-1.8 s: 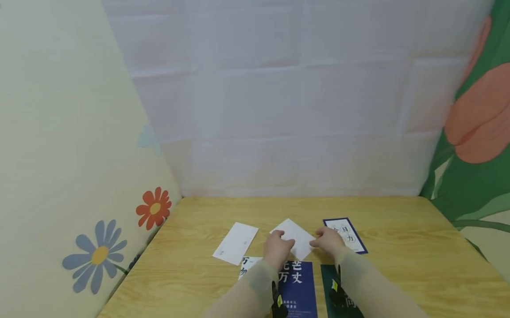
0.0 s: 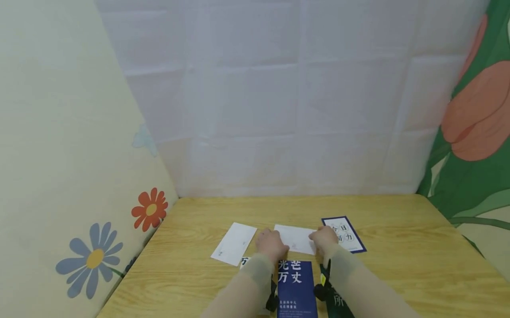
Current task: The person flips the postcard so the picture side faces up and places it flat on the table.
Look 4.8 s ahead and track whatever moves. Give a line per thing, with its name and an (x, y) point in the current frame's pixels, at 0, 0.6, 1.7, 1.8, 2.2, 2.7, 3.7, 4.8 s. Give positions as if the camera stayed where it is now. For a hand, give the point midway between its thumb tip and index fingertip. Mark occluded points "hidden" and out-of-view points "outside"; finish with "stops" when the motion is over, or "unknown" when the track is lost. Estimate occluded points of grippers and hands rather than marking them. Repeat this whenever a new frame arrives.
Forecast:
left hand: (266, 242) (260, 230) (261, 240) (261, 240) (263, 242) (272, 236) (277, 238) (265, 238)
right hand: (299, 232) (296, 232) (297, 240) (297, 241) (296, 245) (289, 246) (294, 239) (292, 243)

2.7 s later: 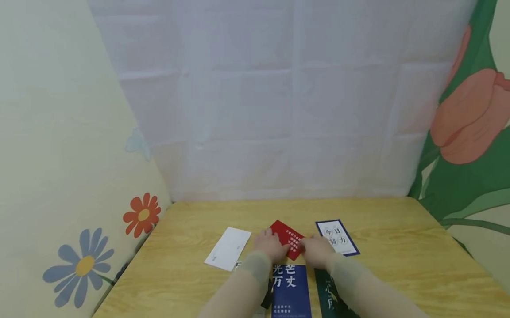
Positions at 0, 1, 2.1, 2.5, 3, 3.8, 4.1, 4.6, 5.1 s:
left hand: (267, 240) (271, 241) (259, 242) (259, 242) (259, 242) (233, 233) (219, 234) (207, 238) (207, 248)
right hand: (283, 250) (288, 242) (286, 246) (290, 242) (289, 240) (271, 233) (258, 234) (240, 237) (232, 240)

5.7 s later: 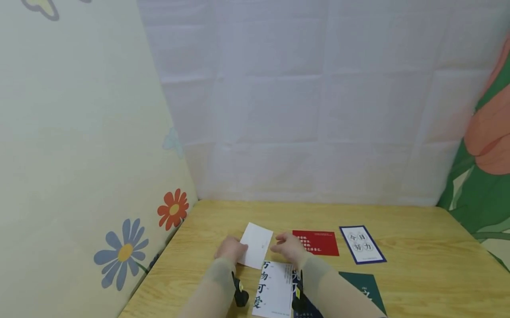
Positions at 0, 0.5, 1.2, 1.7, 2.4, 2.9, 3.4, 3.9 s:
red postcard with large text and white back: (254, 246) (254, 235) (264, 227) (259, 229) (262, 242) (261, 242) (263, 241) (265, 241)
left hand: (227, 244) (226, 231) (237, 227) (231, 225) (227, 231) (223, 232) (229, 234) (232, 234)
right hand: (256, 240) (246, 241) (259, 227) (256, 233) (259, 244) (255, 250) stops

